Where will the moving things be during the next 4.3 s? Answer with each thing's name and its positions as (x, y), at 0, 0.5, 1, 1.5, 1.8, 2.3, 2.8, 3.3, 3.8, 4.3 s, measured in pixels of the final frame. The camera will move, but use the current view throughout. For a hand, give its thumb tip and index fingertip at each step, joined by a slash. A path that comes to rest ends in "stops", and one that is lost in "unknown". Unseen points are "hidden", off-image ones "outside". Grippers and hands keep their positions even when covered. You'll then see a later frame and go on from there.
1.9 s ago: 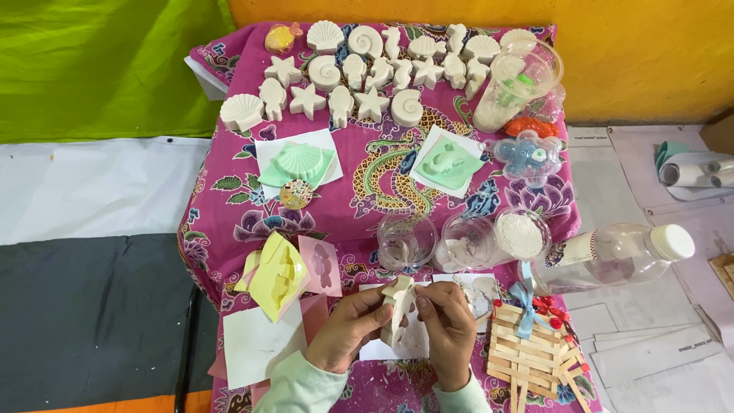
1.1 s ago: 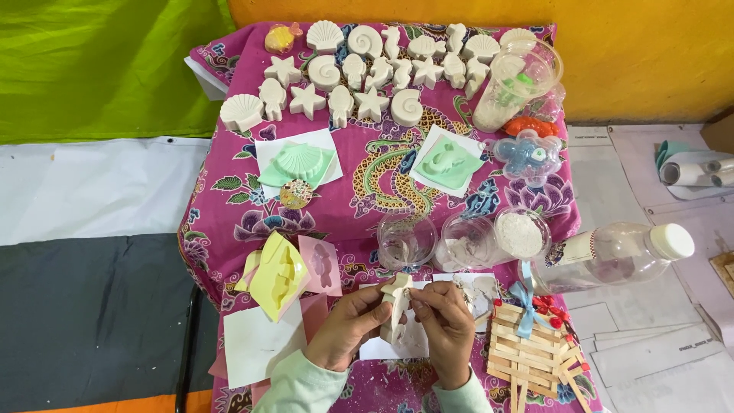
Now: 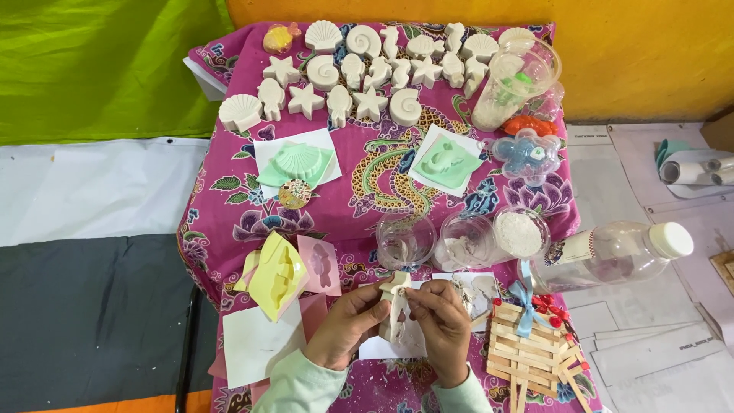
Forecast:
white plaster dolphin figure: (396, 301) (394, 300) (393, 299) (391, 298) (390, 297) (389, 296) (385, 292) stops
thin wooden scraping stick: (405, 293) (402, 294) (401, 293) (399, 296) (396, 302) (394, 305) (391, 309) (391, 310) (403, 298) (397, 306)
left hand: (387, 306)/(399, 294) (387, 305)/(400, 290) (384, 302)/(396, 297) (383, 301)/(395, 294) (383, 300)/(395, 292) (381, 298)/(392, 292) (375, 293)/(387, 289) (374, 292)/(385, 283) (372, 293)/(385, 281) (379, 307)/(386, 275)
right hand: (410, 305)/(407, 292) (405, 308)/(404, 296) (406, 307)/(404, 295) (403, 309)/(400, 297) (401, 315)/(397, 303) (400, 319)/(395, 307) (398, 322)/(392, 310) (399, 323)/(393, 311) (408, 313)/(405, 297) (401, 322)/(400, 310)

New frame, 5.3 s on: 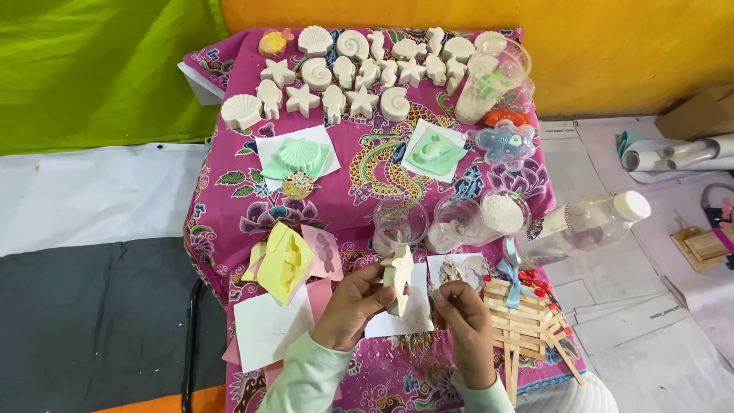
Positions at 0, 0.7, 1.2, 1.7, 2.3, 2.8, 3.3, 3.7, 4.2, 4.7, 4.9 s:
thin wooden scraping stick: (434, 291) (433, 295) (442, 287) (428, 275) (427, 275) (421, 280) (415, 289) (413, 299) (413, 307) (440, 294) (438, 290)
right hand: (439, 301)/(437, 296) (430, 305)/(445, 294) (448, 299)/(450, 283) (433, 287)/(432, 272) (433, 288)/(431, 274) (426, 291)/(424, 278) (420, 299)/(417, 289) (417, 309)/(415, 299) (417, 319)/(415, 307) (447, 308)/(435, 297) (445, 301)/(437, 302)

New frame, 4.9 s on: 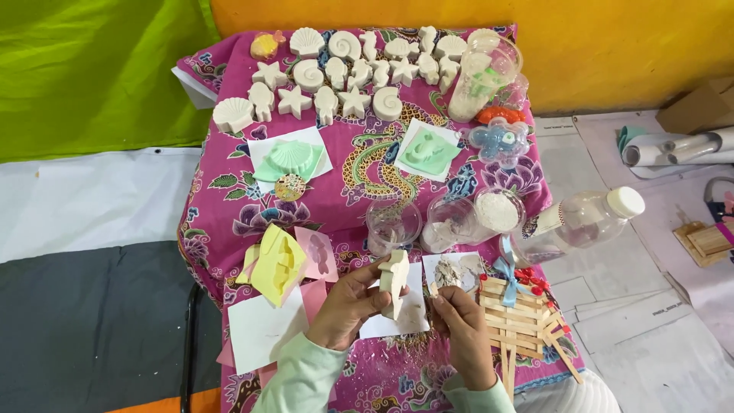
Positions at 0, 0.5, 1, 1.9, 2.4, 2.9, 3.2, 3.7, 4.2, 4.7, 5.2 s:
white plaster dolphin figure: (395, 282) (395, 282) (393, 283) (395, 285) (401, 285) (409, 297) (422, 291) (412, 299) (404, 299) (391, 290) (386, 286)
thin wooden scraping stick: (432, 290) (429, 296) (423, 301) (444, 288) (443, 280) (446, 279) (462, 278) (456, 286) (449, 282) (438, 290) (414, 293)
left hand: (390, 300)/(393, 261) (389, 301)/(393, 261) (389, 301)/(392, 261) (395, 306)/(393, 259) (405, 317)/(393, 260) (410, 328)/(401, 265) (388, 285)/(396, 273) (399, 298)/(399, 277) (400, 306)/(393, 271) (384, 288)/(393, 271) (378, 279)/(388, 275)
right hand: (440, 300)/(432, 302) (430, 300)/(445, 306) (418, 318)/(431, 324) (447, 300)/(451, 300) (425, 287)/(423, 264) (427, 281)/(424, 278) (450, 279)/(443, 281) (434, 287)/(426, 279) (435, 290)/(423, 266) (445, 301)/(436, 292) (418, 301)/(417, 293)

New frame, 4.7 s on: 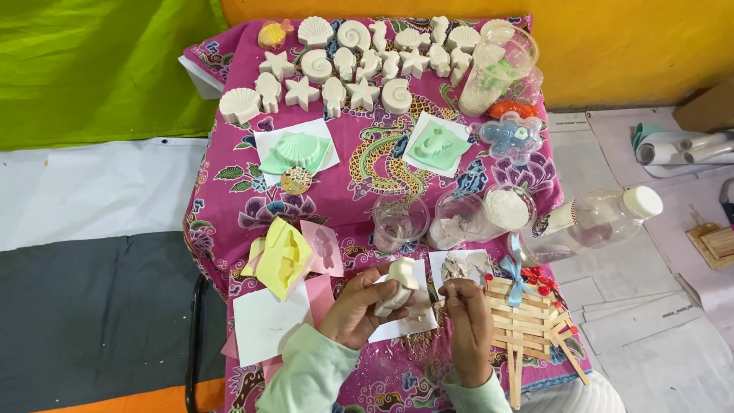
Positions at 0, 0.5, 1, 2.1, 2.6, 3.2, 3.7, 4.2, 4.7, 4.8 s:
white plaster dolphin figure: (397, 287) (392, 282) (391, 281) (389, 277) (404, 259) (411, 264) (405, 264) (404, 263) stops
thin wooden scraping stick: (445, 288) (420, 290) (415, 288) (409, 293) (461, 276) (439, 259) (429, 263) (427, 273) (419, 278) (418, 280)
left hand: (390, 285)/(400, 268) (384, 275)/(394, 272) (381, 273)/(391, 269) (377, 271)/(388, 271) (387, 253)/(408, 248) (395, 254)/(418, 251) (394, 256)/(415, 250) (392, 255)/(413, 249) (388, 255)/(408, 250) (387, 255)/(406, 251)
right hand: (452, 299)/(443, 290) (424, 299)/(423, 291) (419, 296)/(416, 287) (413, 304)/(411, 293) (465, 292)/(472, 279) (445, 270)/(445, 259) (435, 273)/(433, 263) (433, 282)/(434, 272) (426, 287)/(427, 278) (426, 291)/(426, 281)

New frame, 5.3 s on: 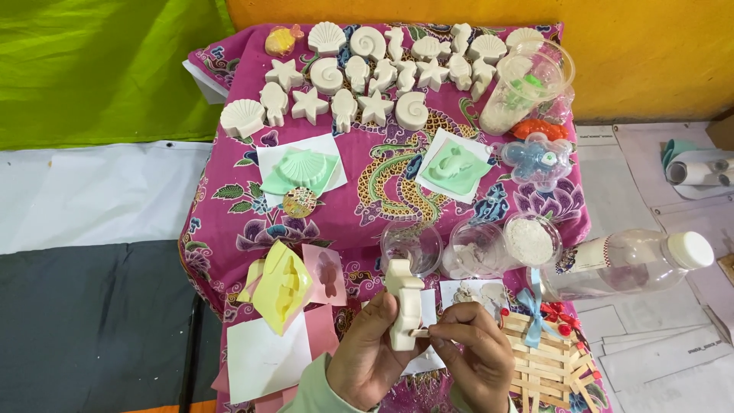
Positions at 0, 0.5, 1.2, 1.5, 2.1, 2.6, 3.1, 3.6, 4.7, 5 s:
white plaster dolphin figure: (404, 304) (402, 301) (405, 303) (406, 303) (401, 300) (407, 305) (408, 302) (405, 299) (435, 313) (434, 302)
thin wooden scraping stick: (422, 333) (420, 339) (427, 323) (421, 330) (416, 345) (439, 329) (424, 330) hidden (515, 285) (496, 295)
left hand: (388, 299)/(404, 299) (384, 294)/(406, 292) (389, 296)/(409, 291) (391, 295)/(411, 291) (384, 294)/(403, 290) (409, 308)/(409, 282) (402, 298)/(410, 281) (400, 299)/(404, 281) (429, 315)/(436, 300) (417, 301)/(428, 299)
right hand: (430, 344)/(429, 335) (427, 350)/(427, 340) (435, 335)/(439, 326) (426, 343)/(429, 332) (423, 355)/(423, 348) (442, 338)/(441, 327) (432, 340)/(430, 334) (446, 345)/(438, 332) (512, 298)/(494, 271) (500, 319)/(478, 284)

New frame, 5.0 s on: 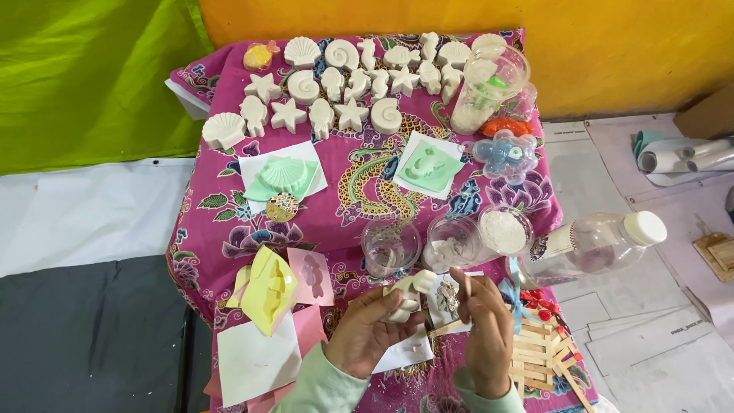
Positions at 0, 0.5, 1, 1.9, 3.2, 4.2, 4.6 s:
white plaster dolphin figure: (411, 295) (408, 292) (407, 291) (403, 290) (400, 293) (395, 286) (394, 289)
thin wooden scraping stick: (467, 283) (436, 272) (428, 279) (424, 284) (421, 285) (417, 290) (408, 281)
left hand: (394, 295)/(405, 293) (392, 291)/(402, 282) (391, 290)/(402, 283) (387, 288)/(400, 283) (383, 286)/(404, 292) (376, 283)/(395, 286) (376, 281)/(394, 290)
right hand: (472, 306)/(450, 274) (441, 287)/(445, 272) (433, 293)/(436, 282) (429, 298)/(431, 288) (428, 302)/(429, 292) (426, 299)/(428, 294) (425, 289)/(422, 286)

